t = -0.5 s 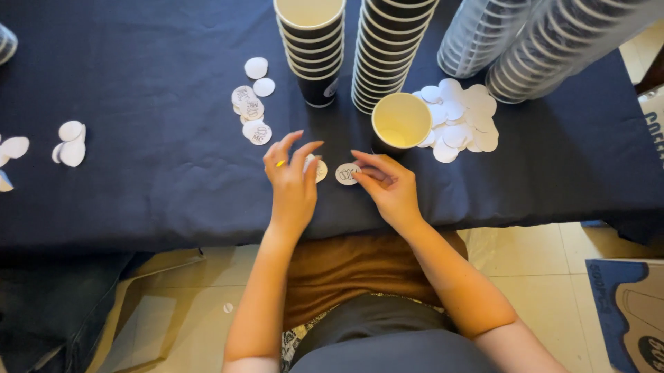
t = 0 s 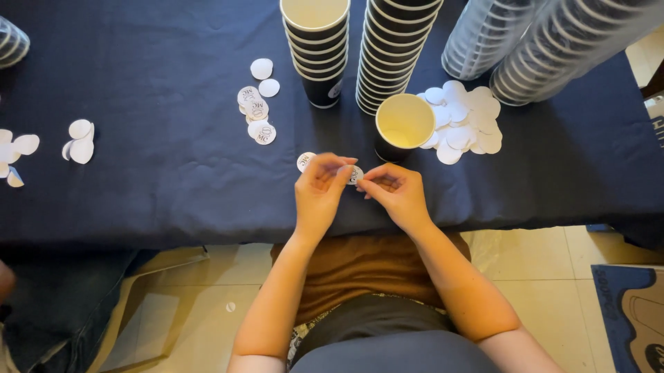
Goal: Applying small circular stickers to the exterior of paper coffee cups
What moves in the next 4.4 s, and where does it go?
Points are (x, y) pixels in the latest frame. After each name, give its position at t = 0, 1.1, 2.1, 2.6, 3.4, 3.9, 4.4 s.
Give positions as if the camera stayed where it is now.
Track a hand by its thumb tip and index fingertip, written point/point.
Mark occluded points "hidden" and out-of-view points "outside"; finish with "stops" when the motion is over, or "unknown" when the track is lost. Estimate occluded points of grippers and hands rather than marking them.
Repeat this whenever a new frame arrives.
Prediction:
left hand: (352, 172)/(340, 165) (363, 185)/(360, 174) (362, 184)/(358, 171) (361, 185)/(358, 172) (360, 183)/(354, 173) stops

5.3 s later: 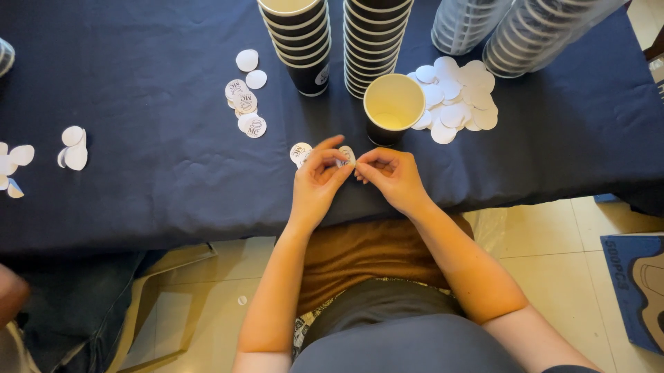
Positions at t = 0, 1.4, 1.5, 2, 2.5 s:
round white logo sticker: (345, 157) (323, 149) (324, 150) (332, 186) (344, 189)
round white sticker backing paper: hidden (479, 116) (490, 84) (471, 79) (471, 79)
left hand: (351, 166)/(345, 160) (311, 153)/(328, 159) (311, 154)/(334, 161) (329, 176)/(342, 213) (342, 193)/(338, 235)
right hand: (357, 166)/(355, 166) (476, 126)/(475, 140) (490, 101)/(490, 110) (369, 174)/(365, 170) (348, 189)/(353, 190)

